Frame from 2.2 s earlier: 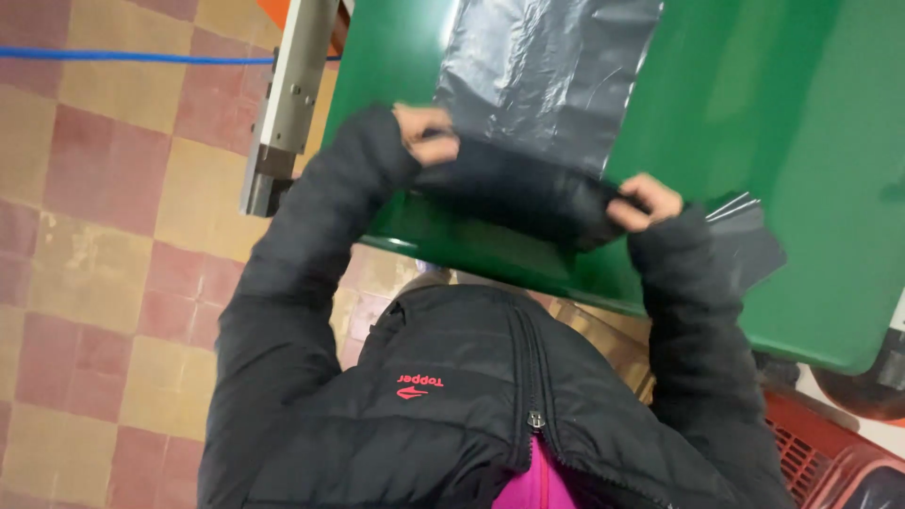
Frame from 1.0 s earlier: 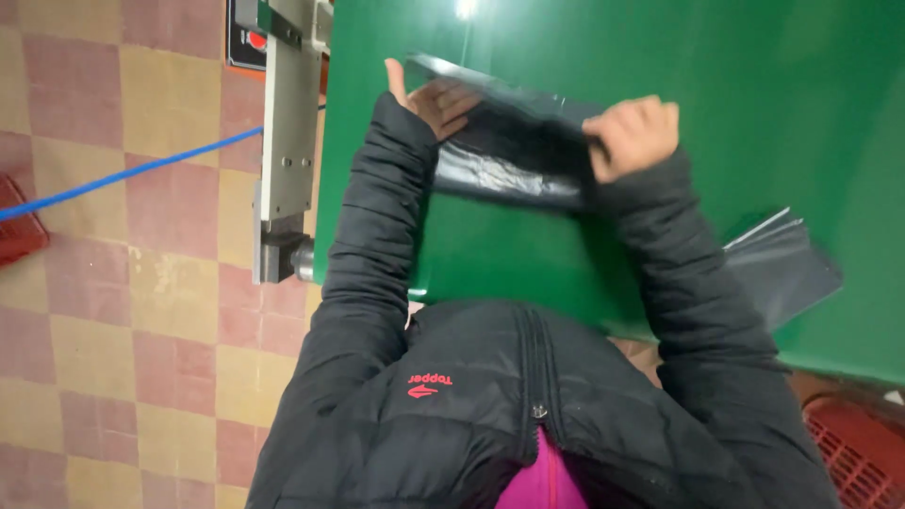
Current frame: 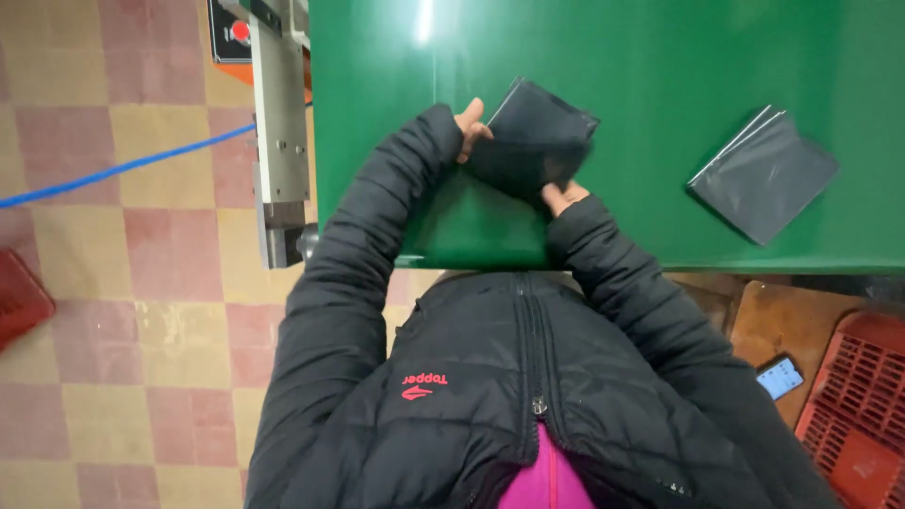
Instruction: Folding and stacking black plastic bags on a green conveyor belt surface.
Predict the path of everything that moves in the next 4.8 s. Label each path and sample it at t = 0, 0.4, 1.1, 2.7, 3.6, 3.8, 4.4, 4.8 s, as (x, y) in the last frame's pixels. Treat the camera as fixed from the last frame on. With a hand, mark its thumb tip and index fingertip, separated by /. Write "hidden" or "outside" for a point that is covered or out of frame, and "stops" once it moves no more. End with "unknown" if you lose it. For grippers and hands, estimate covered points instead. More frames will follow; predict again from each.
black plastic bag: (532, 139) (545, 130) (745, 45) outside hidden hidden hidden hidden
left hand: (491, 123)/(488, 154) (510, 118)/(484, 104) (708, 17)/(689, 4) outside unknown
right hand: (538, 198)/(536, 193) (555, 155)/(544, 147) (793, 44)/(854, 16) outside outside outside outside outside

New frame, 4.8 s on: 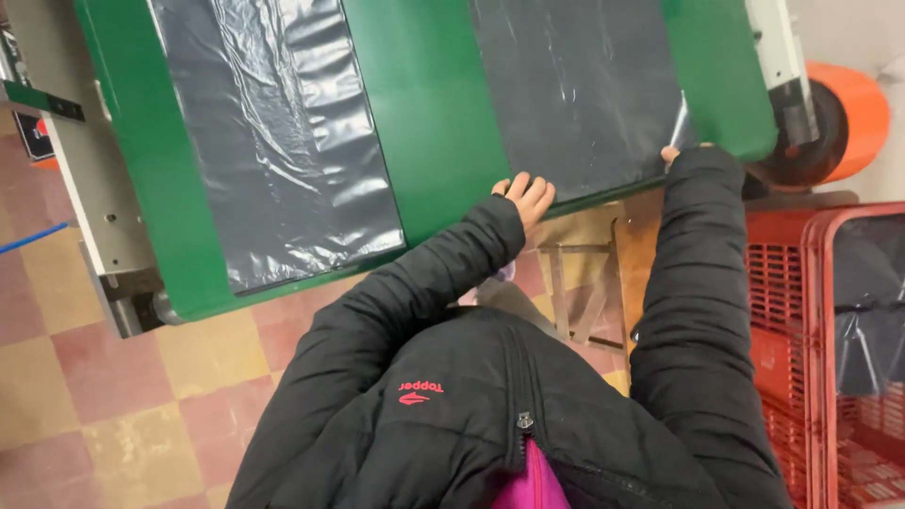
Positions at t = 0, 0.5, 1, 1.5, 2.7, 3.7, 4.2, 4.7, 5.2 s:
black plastic bag: (583, 92) (587, 86) (566, 86) (574, 80) (569, 139) (548, 154) (572, 154) stops
black plastic bag: (276, 127) (276, 127) (276, 127) (276, 127) (276, 127) (276, 127) (350, 112) (377, 126) (396, 125)
left hand: (536, 220)/(549, 184) (518, 217)/(520, 206) (491, 22)/(482, 15) (528, 55)/(517, 28) (501, 188)/(506, 166) (501, 157)/(479, 143) (357, 244)/(334, 193) (287, 217)/(288, 206) (297, 53)/(281, 43)
right hand: (671, 144)/(722, 131) (709, 173)/(706, 174) (661, 20)/(659, 8) (630, 23)/outside (558, 194)/(554, 170) (586, 194)/(595, 180) (406, 242)/(387, 191) (474, 201)/(471, 192) (427, 44)/(432, 23)

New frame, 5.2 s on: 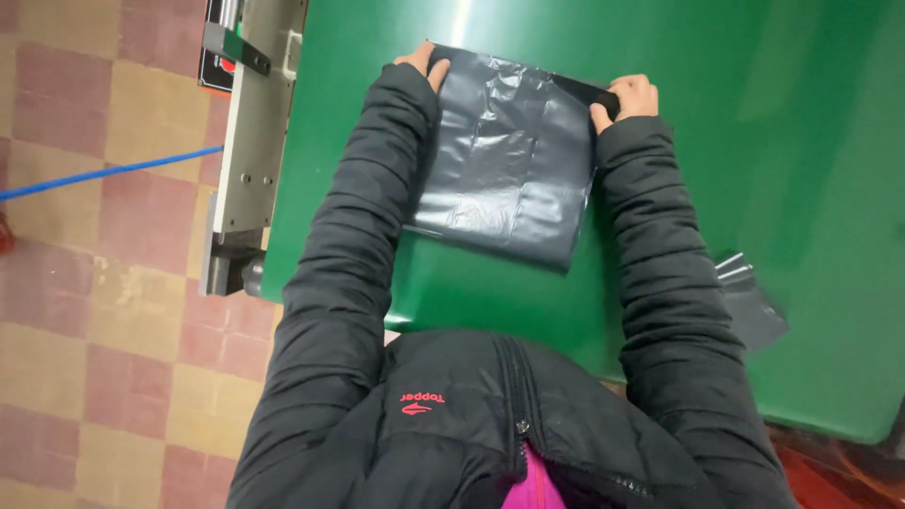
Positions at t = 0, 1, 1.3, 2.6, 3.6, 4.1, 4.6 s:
black plastic bag: (749, 307) (749, 307) (749, 307) (749, 307) (840, 263) hidden hidden
black plastic bag: (506, 158) (512, 149) (518, 147) (576, 193) (665, 142) (857, 402) hidden
left hand: (446, 60)/(428, 40) (399, 83)/(446, 90) (431, 196)/(434, 168) (583, 207)/(581, 188) (762, 170)/(769, 152) outside (733, 314)/(704, 327)
right hand: (593, 105)/(610, 88) (556, 212)/(552, 203) (553, 211)/(551, 191) (626, 237)/(652, 223) (801, 211)/(870, 208) outside unknown

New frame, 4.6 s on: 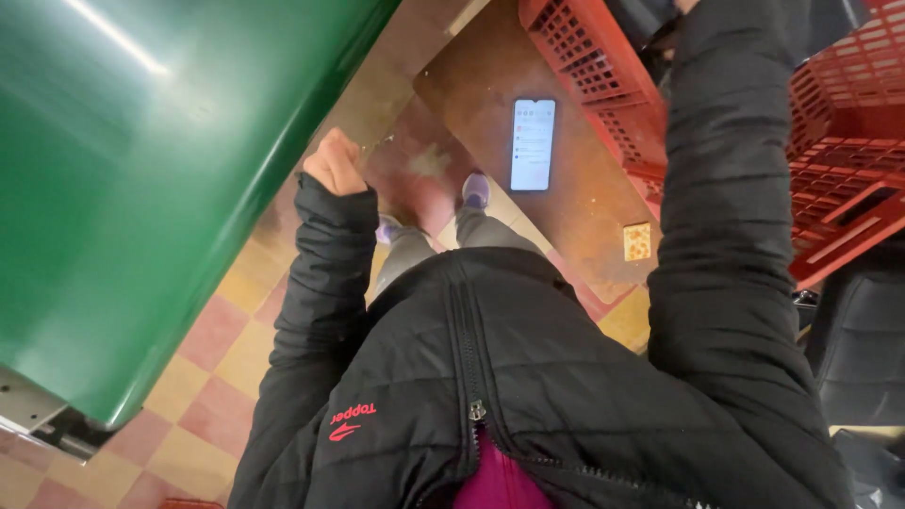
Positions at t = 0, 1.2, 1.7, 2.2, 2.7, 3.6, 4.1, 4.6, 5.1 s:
black plastic bag: hidden (319, 44) (319, 44) (332, 100) (308, 38) (265, 33) (277, 34) (347, 29) (292, 40)
left hand: (329, 138)/(351, 166) (385, 165)/(354, 113) (394, 136)/(383, 103) (366, 222)/(365, 207) (201, 45)/(183, 35) (197, 83)/(253, 39) (323, 138)/(288, 108) (353, 59)/(373, 73) (288, 47)/(267, 49)

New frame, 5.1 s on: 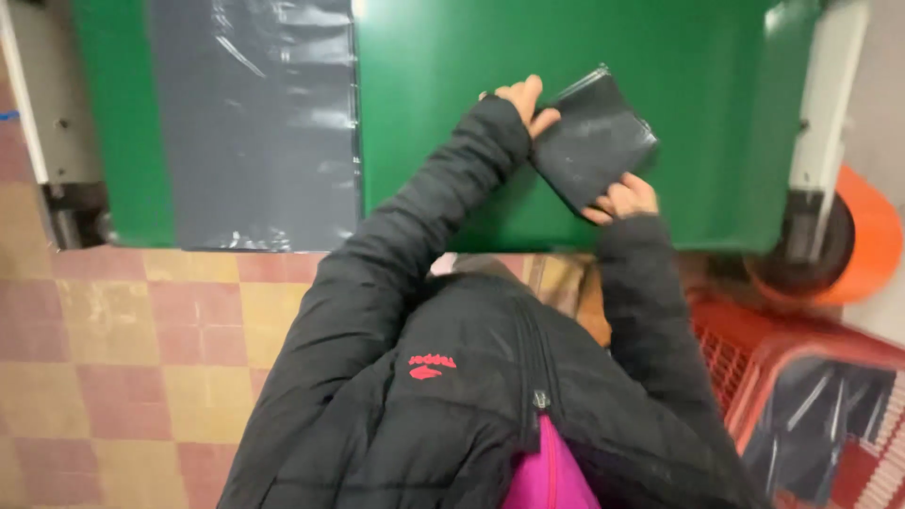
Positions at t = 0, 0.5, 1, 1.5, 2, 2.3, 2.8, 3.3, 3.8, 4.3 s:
black plastic bag: (594, 143) (607, 122) (607, 122) (607, 122) (607, 122) (607, 122) (607, 122) (607, 122) (607, 122) hidden
black plastic bag: (257, 113) (357, 78) (401, 106) (430, 100) (427, 78) (410, 107) (402, 112) (424, 129) (434, 145) (617, 89)
left hand: (553, 119)/(533, 102) (355, 235)/(344, 169) (318, 170)/(316, 155) outside (408, 50)/(410, 45) (293, 63)/(355, 73) (340, 164)/(336, 138) (385, 118)/(388, 151) (397, 125)/(386, 109) (589, 49)/(572, 37)
right hand: (617, 195)/(627, 177) (423, 233)/(405, 180) (498, 203)/(496, 194) (498, 26)/(513, 11) (491, 25)/(501, 6) (473, 121)/(461, 112) (453, 158)/(440, 136) (430, 193)/(429, 188) (452, 167)/(459, 157) (648, 87)/(696, 70)

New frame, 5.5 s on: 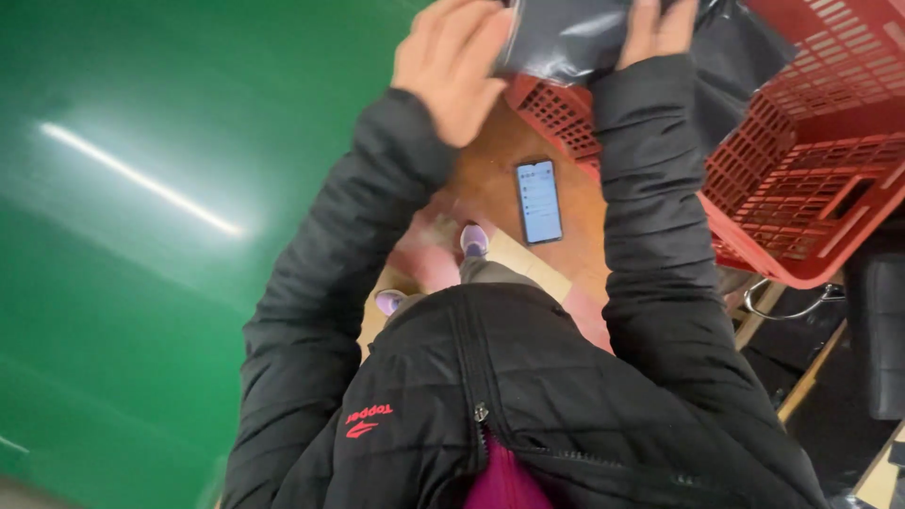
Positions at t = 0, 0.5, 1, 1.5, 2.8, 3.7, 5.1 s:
black plastic bag: hidden hidden hidden hidden (260, 181) (260, 136) (304, 170)
right hand: (629, 4)/outside (596, 4)/outside (621, 37)/(628, 41) (471, 123)/(466, 116) (459, 104)/(453, 103) (261, 35)/outside (333, 253)/(297, 250)

